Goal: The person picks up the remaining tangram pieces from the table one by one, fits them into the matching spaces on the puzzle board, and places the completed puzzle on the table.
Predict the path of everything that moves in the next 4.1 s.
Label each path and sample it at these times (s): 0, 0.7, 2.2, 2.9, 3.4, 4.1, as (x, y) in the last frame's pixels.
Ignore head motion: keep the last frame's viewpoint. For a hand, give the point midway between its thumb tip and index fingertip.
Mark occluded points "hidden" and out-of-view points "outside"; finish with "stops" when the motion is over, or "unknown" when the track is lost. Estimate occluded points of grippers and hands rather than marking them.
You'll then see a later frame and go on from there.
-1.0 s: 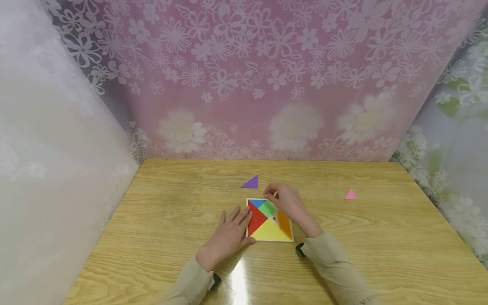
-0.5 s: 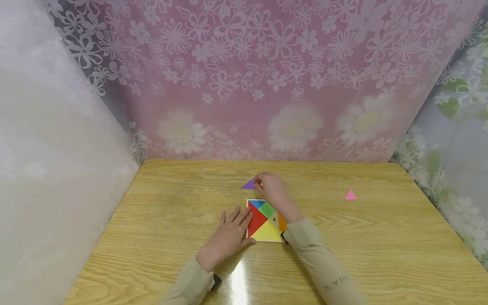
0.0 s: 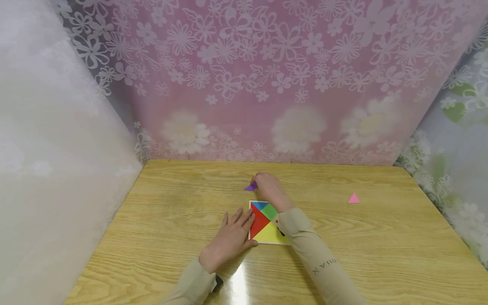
purple triangle tangram piece: (252, 187) (256, 191) (269, 191) (293, 203) (299, 212) (307, 225)
right hand: (259, 186) (265, 192) (270, 185) (295, 193) unknown

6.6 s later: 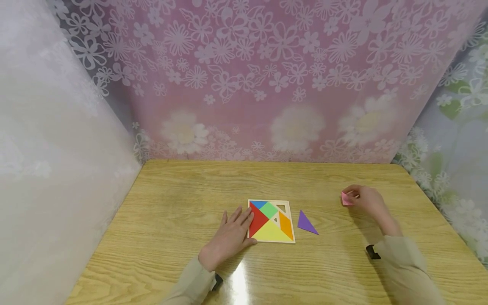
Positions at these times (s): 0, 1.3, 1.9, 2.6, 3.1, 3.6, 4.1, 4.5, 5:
small pink triangle tangram piece: (346, 200) (286, 209) (277, 217) stops
right hand: (347, 196) (291, 204) (283, 212) (282, 216) (288, 207) (301, 207) (310, 218) (317, 222) (314, 224)

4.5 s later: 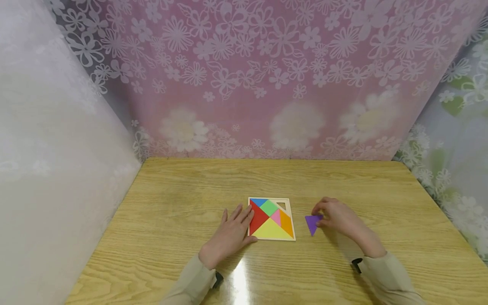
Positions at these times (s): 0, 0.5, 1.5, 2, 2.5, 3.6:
purple triangle tangram piece: (313, 223) (313, 222) (306, 210) (289, 204) (283, 204) (282, 205)
right hand: (317, 220) (315, 222) (309, 204) (294, 200) (288, 199) (287, 201)

